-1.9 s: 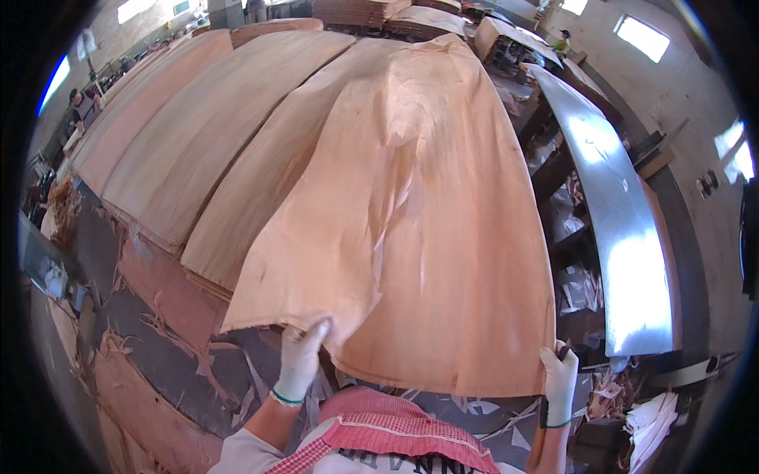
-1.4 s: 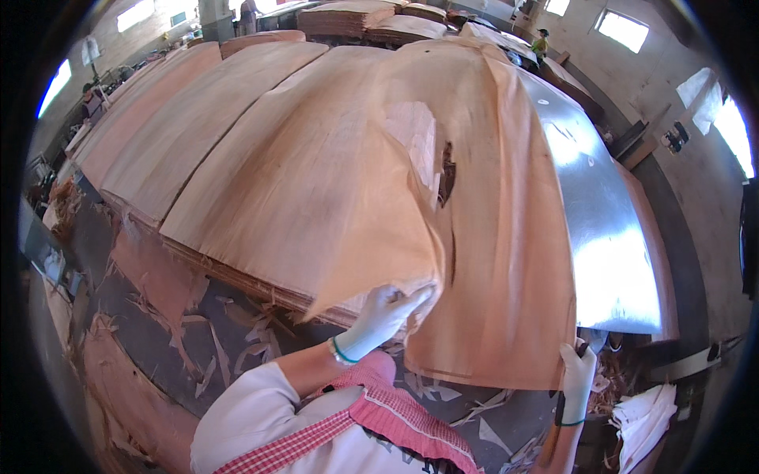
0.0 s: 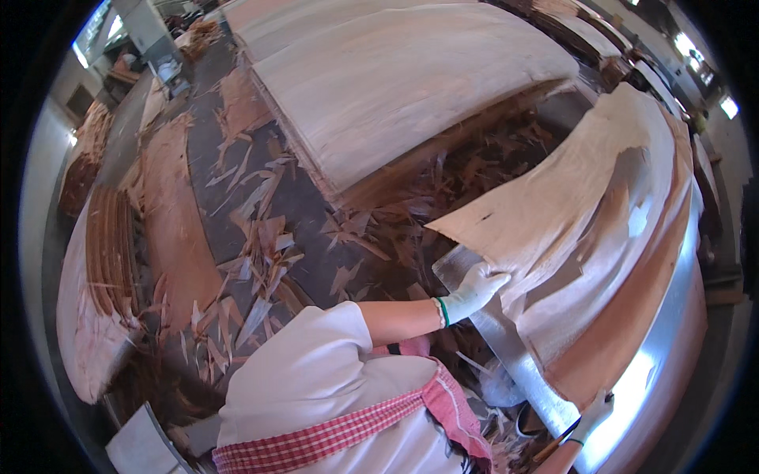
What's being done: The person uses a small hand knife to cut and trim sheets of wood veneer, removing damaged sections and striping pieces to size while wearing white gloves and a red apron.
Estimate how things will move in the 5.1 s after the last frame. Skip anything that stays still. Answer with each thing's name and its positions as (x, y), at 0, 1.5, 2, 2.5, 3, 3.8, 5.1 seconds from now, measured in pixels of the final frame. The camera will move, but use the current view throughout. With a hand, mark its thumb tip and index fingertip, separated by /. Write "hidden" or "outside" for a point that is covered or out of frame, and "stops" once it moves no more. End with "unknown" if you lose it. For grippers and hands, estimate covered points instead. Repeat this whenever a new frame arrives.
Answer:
large veneer sheet with a torn hole: (599, 243) (627, 277) (650, 283) (653, 301) (655, 310) (656, 334) (626, 329)
long thin bamboo stick: (557, 442) hidden (563, 441) (587, 448) (591, 460) (594, 471) (636, 331)
left hand: (507, 276)/(509, 275) (455, 266)/(452, 264) (507, 336)/(518, 312) (508, 334)/(521, 310) (502, 331)/(514, 305) (497, 323)/(508, 295) (506, 318)/(502, 328)
right hand: (603, 389)/(599, 392) (582, 414)/(581, 419) (518, 463)/(519, 468) (553, 460)/(554, 465) outside outside (580, 431)/(575, 430)

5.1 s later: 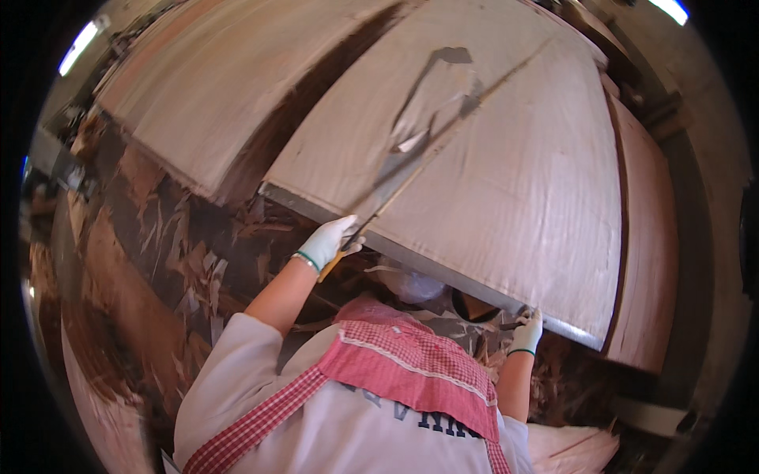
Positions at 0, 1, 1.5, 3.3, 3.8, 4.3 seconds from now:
large veneer sheet with a torn hole: (474, 160) (489, 139) (483, 150) (471, 133) stops
long thin bamboo stick: (441, 140) (481, 109) (461, 125) (536, 198) stops
narrow reddish veneer piece: hidden hidden hidden outside outside (506, 466)
left hand: (355, 215)/(360, 226) (343, 213)/(339, 216) (341, 224)/(342, 234) (459, 440)/(455, 438) (512, 461)/(518, 461) (457, 458)/(478, 460)
right hand: (541, 307)/(535, 307) (533, 309)/(534, 312) (539, 308)/(535, 313) outside outside (524, 462)/(523, 457)

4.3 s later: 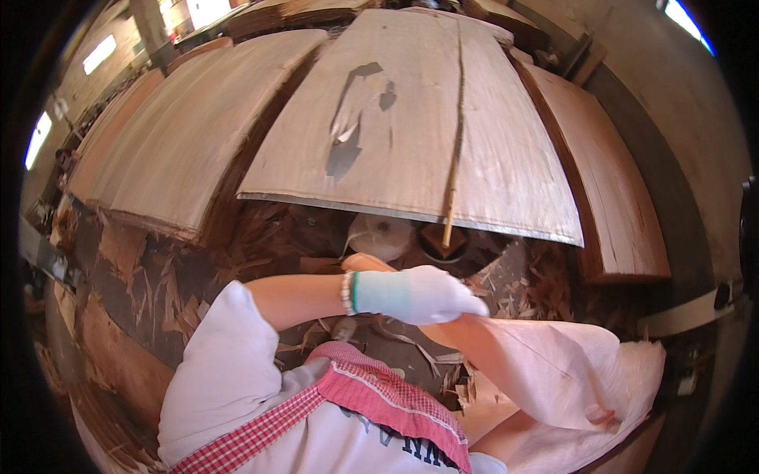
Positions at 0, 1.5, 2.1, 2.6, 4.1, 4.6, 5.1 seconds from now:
small black hand knife: hidden (368, 75) (320, 166) (309, 269) hidden (314, 135) (340, 142)
narrow reddish veneer piece: (540, 361) (394, 83) (334, 117) (346, 120) (364, 77) (379, 42) (384, 63)
left hand: (460, 317)/(485, 315) (197, 186)/(201, 183) (286, 92)/(293, 100) (338, 70)/(338, 77) (359, 60)/(363, 64) (400, 3)/(407, 3) (372, 34)/(379, 42)
right hand: (566, 373)/(562, 370) (367, 73)/(374, 70) (318, 163)/(324, 166) (330, 273)/(321, 270) unknown

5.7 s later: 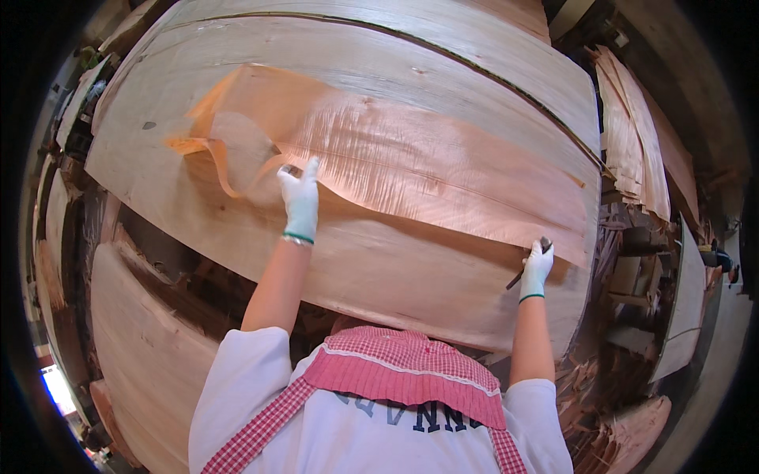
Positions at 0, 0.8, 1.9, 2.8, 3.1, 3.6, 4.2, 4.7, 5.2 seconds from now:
small black hand knife: (530, 263) (556, 266) (552, 278) (549, 239) (447, 197) (459, 177) (252, 100) (323, 155) (383, 218)
narrow reddish veneer piece: (403, 160) (464, 192) (487, 206) (433, 185) (415, 167) (361, 151) (336, 156) (356, 142) (390, 173)
left hand: (314, 160)/(293, 163) (395, 229)/(408, 204) (415, 227)/(424, 223) (413, 241)/(422, 221) (418, 206)/(419, 190) (249, 109)/(242, 98) (241, 108)/(241, 94) (313, 137)/(319, 120) (355, 165)/(360, 148)
right hand: (535, 241)/(541, 237) (549, 261)/(552, 257) (548, 273)/(551, 269) (544, 230)/(539, 227) (448, 203)/(451, 184) (452, 179)/(457, 176) (258, 105)/(264, 105) (325, 161)/(335, 163) (391, 223)/(401, 226)

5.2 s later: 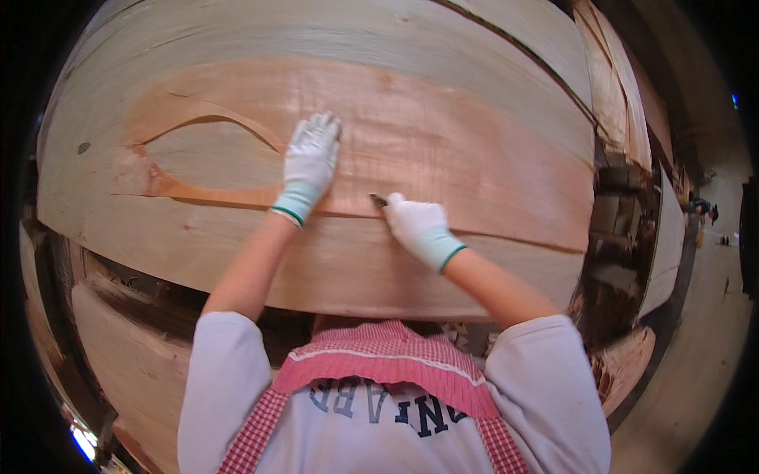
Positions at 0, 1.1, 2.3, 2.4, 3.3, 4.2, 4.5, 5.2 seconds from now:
small black hand knife: (379, 203) (573, 248) (351, 44) (261, 55) (315, 75) (547, 144) (601, 182) (501, 146)
narrow reddish veneer piece: (379, 148) (536, 194) (307, 111) (294, 113) (333, 123) (511, 171) (508, 175) (400, 149)
left hand: (335, 144)/(337, 122) (476, 188)/(491, 169) (192, 88)/(171, 77) (190, 94)/(166, 81) (277, 78)/(274, 59) (457, 117)/(455, 96) (453, 119)/(452, 98) (401, 76)/(397, 59)
right hand: (390, 209)/(401, 209) (577, 255)/(578, 254) (362, 49)/(364, 39) (269, 58)/(279, 54) (329, 73)/(339, 72) (554, 150)/(553, 148) (602, 187)/(604, 189) (503, 159)/(511, 151)

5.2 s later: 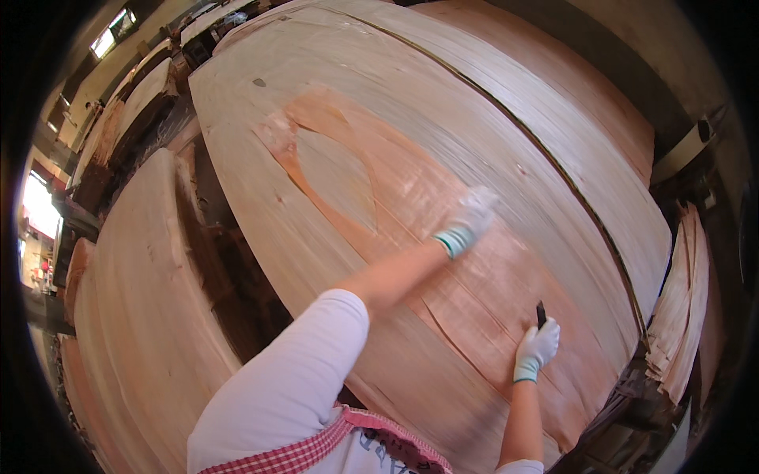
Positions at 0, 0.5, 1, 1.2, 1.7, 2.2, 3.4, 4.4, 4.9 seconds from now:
small black hand knife: (541, 315) (546, 331) (545, 327) (544, 329) (543, 327) (545, 315) (339, 418) outside outside
narrow reddish veneer piece: (451, 261) (445, 242) (442, 249) (439, 251) (443, 249) (482, 263) (508, 263) (508, 263) (493, 255)
thin ragged veneer offcut: hidden hidden hidden hidden hidden (209, 159) (213, 374) hidden hidden
left hand: (490, 213)/(495, 198) (376, 122)/(379, 121) (372, 118)/(372, 120) (371, 117)/(374, 117) (331, 86)/(335, 85) (126, 166)/(123, 171) (179, 259)/(181, 254) (440, 424)/(455, 421) (552, 418)/(553, 412)
right hand: (536, 328)/(547, 324) (540, 340)/(548, 334) (541, 336)/(548, 331) (542, 335)/(547, 332) (540, 335)/(546, 331) (541, 326)/(551, 321) (331, 420)/(336, 421) outside outside

